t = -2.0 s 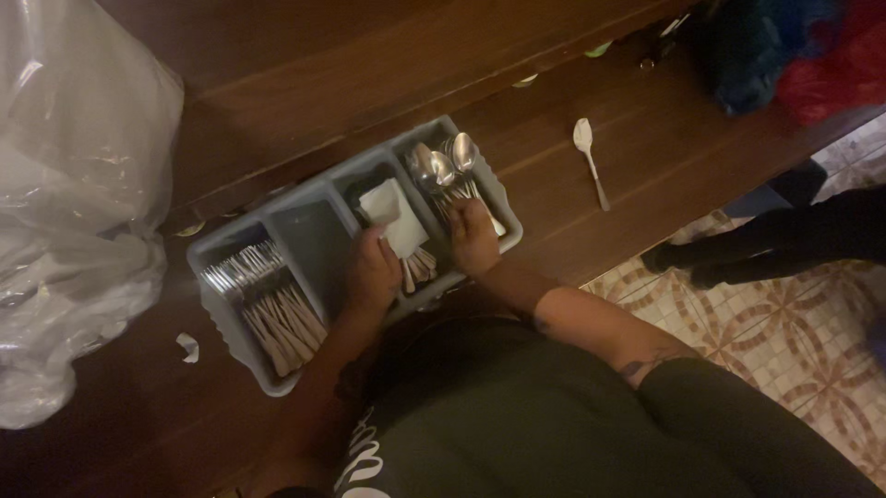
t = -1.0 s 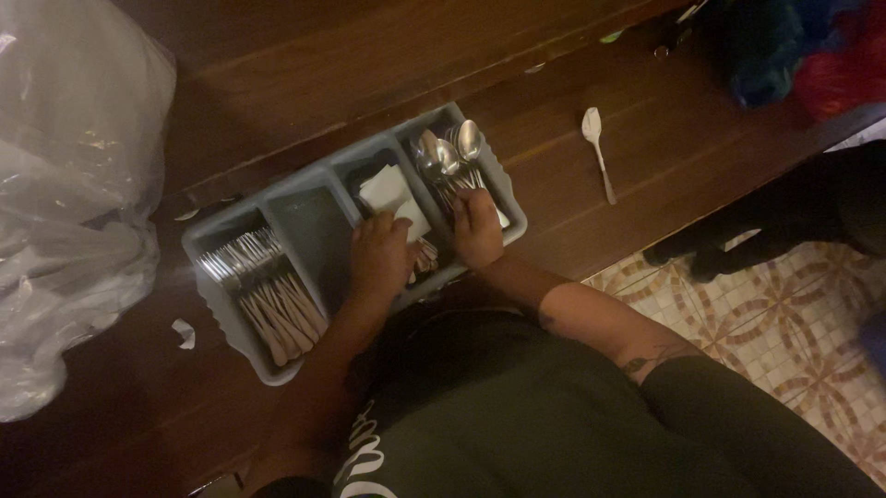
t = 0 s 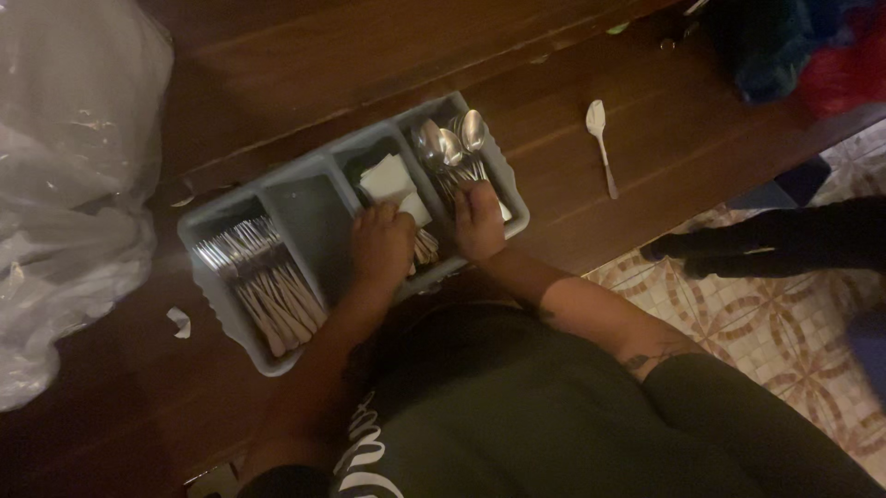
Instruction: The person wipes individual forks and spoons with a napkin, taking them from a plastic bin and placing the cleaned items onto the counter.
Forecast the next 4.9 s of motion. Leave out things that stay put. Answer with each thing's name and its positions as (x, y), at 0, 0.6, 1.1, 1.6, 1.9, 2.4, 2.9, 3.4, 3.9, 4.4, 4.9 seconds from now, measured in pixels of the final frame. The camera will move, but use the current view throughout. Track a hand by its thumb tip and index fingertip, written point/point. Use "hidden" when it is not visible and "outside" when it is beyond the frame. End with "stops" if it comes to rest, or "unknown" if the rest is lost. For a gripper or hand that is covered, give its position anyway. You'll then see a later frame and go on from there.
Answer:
white paper napkin: (392, 187) (394, 191) (311, 226) (336, 263) (349, 264) (350, 255) (350, 257) (344, 256) (335, 254) (321, 260) (267, 239)
metal spoon: (458, 165) (450, 167) (395, 196) (403, 198) stops
left hand: (411, 225)/(406, 225) (401, 220)/(397, 225) (325, 239)/(310, 231) (355, 310)/(356, 295) (354, 319)/(355, 299) (371, 299)/(366, 270) (370, 283)/(374, 263) (359, 280)/(359, 259) (351, 299)/(350, 271) (345, 316)/(347, 281) (290, 296)/(279, 269)
right hand: (460, 194)/(462, 189) (462, 191)/(460, 171) (412, 234)/(396, 196) (409, 245)/(393, 205) (423, 218)/(427, 182) (446, 203)/(453, 173) (456, 206)/(459, 185) (450, 203)/(455, 182) (430, 206)/(433, 182) (416, 210)/(420, 181) (371, 181)/(373, 159)

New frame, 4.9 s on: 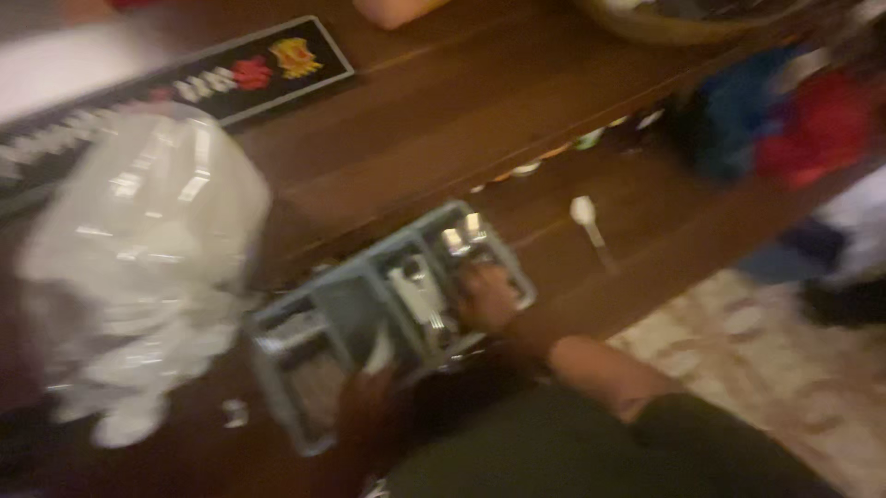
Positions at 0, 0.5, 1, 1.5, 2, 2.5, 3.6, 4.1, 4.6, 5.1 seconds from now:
white paper napkin: (379, 351) (426, 355) (440, 353) (452, 368) (450, 365) (456, 380) (465, 362) (455, 360) (455, 353) (453, 328)
left hand: (398, 400)/(389, 376) (446, 399)/(441, 370) (458, 397)/(457, 363) (449, 383)/(434, 337) (427, 391)/(419, 359) (432, 378)/(442, 354) (430, 362)/(450, 341) (415, 357)/(441, 338) (417, 352)/(440, 329) (418, 342)/(422, 322)
right hand: (453, 293)/(453, 276) (498, 299)/(498, 277) (489, 342)/(481, 311) (465, 386)/(461, 360) (450, 356)/(442, 338) (453, 369)/(441, 344) (471, 349)/(458, 329) (458, 349)/(451, 325) (461, 342)/(461, 315) (495, 322)/(486, 305)

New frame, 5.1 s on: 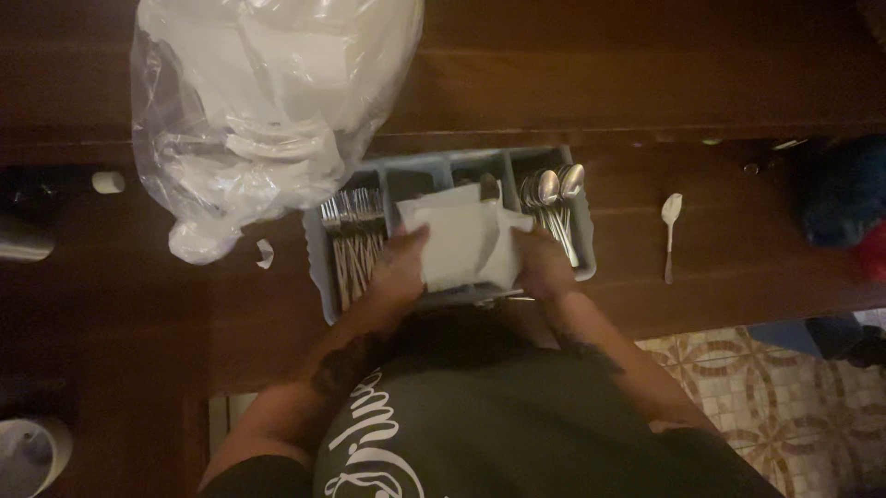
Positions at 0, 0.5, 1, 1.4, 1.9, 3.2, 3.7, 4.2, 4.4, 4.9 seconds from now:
white paper napkin: (464, 241) (463, 247) (461, 249) (319, 263) (256, 307) (371, 251) (420, 265) (433, 240) (442, 254) (451, 261)
metal fork and spoon pair: hidden hidden hidden (555, 208) (417, 223) (478, 254) (473, 280) (452, 272) (464, 281) (461, 282)
left hand: (428, 238)/(438, 221) (443, 231)/(453, 210) (451, 255)/(456, 229) (292, 297)/(295, 272) (244, 325)/(240, 303) (372, 262)/(376, 247) (394, 222)/(435, 220) (435, 223)/(445, 208) (454, 241)/(467, 217) (457, 237)/(463, 178)
right hand: (504, 255)/(501, 234) (468, 246)/(464, 233) (486, 248)/(483, 241) (562, 215)/(570, 209) (393, 265)/(403, 224) (486, 267)/(470, 245) (473, 283)/(456, 278) (459, 284)/(452, 278) (465, 278)/(478, 269) (493, 263)/(484, 239)

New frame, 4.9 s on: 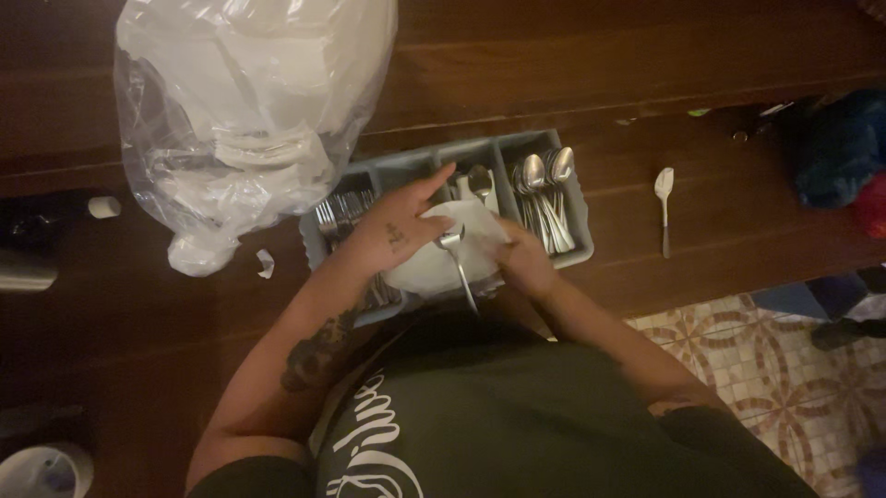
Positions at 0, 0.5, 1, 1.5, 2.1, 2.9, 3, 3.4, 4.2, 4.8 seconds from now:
white paper napkin: (450, 249) (434, 259) (435, 259) (441, 248) (458, 252) (433, 266) (431, 265) (431, 248) (466, 231) (492, 225)
metal fork and spoon pair: (461, 268) (463, 274) (464, 268) (463, 258) (468, 269) (450, 272) (447, 268) (450, 255) (485, 231) (513, 243)
left hand: (452, 223)/(453, 163) (451, 237)/(453, 167) (445, 223)/(455, 170) (426, 229)/(444, 221) (446, 305)/(455, 296) (435, 246)/(441, 261) (436, 247)/(439, 265) (433, 237)/(439, 230) (465, 215)/(472, 200) (509, 236)/(514, 224)
right hand: (492, 247)/(481, 224) (483, 271)/(453, 228) (462, 219)/(469, 208) (466, 211)/(474, 207) (465, 230)/(470, 212) (447, 270)/(449, 262) (451, 284)/(446, 263) (459, 291)/(458, 249) (515, 255)/(510, 273) (544, 275)/(541, 300)

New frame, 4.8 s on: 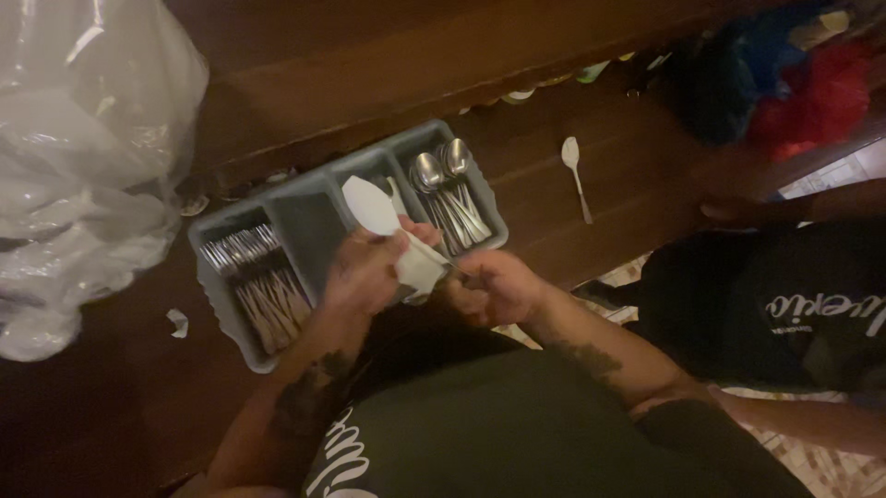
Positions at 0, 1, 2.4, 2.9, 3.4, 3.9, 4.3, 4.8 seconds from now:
white paper napkin: (388, 228) (374, 214) (353, 226) (324, 250) (346, 250) (374, 289) (371, 262) (585, 166)
metal fork and spoon pair: (414, 241) (412, 240) (396, 254) (374, 264) (393, 273) (417, 295) (413, 270) (585, 192)
left hand: (407, 235)/(410, 222) (402, 230)/(409, 229) (396, 246)/(401, 252) (413, 254)/(415, 244) (437, 269)/(441, 279) (469, 283)/(490, 285) (436, 239)/(454, 228) (350, 298)/(341, 278)
right hand: (453, 265)/(455, 291) (444, 270)/(453, 278) (439, 279)/(443, 293) (425, 297)/(433, 310) (458, 298)/(445, 311) (473, 296)/(467, 305) (463, 281)/(465, 265) (582, 209)/(592, 209)

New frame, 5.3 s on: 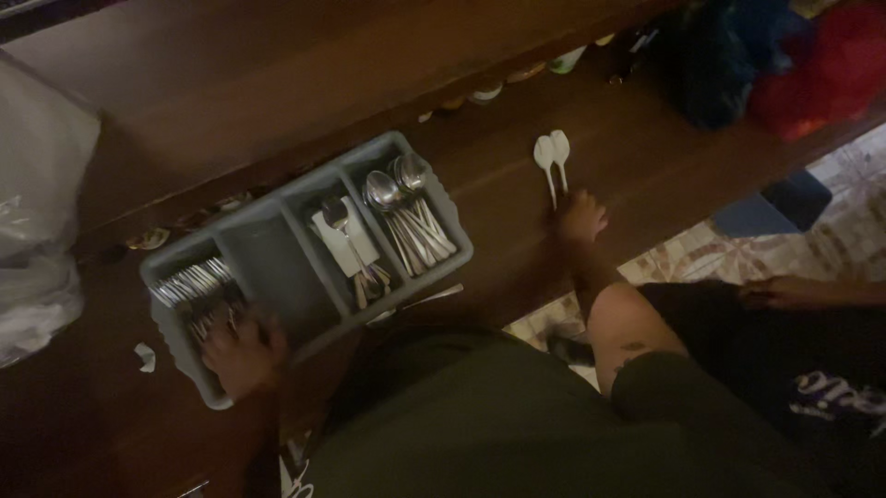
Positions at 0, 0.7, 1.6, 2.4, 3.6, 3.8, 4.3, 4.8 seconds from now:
white paper napkin: (559, 148) (488, 147) (476, 149) stops
metal fork and spoon pair: (563, 173) (495, 172) (489, 177) stops
metal spoon: (349, 242) (349, 242) (349, 242) (351, 230) (375, 214) stops
napkin-wrapped cutlery set: (550, 176) (474, 179) stops
left hand: (274, 321)/(253, 309) (268, 318)/(248, 302) (274, 322)/(252, 302) (265, 333)/(253, 308) (349, 248)/(337, 242) (343, 245)/(337, 244) (329, 251)/(315, 247) (326, 247)/(317, 242)
right hand: (561, 200)/(575, 195) (489, 194)/(519, 176) (408, 223)/(411, 201) (363, 266)/(374, 264) (378, 247)/(383, 250) (374, 247)/(380, 250) stops

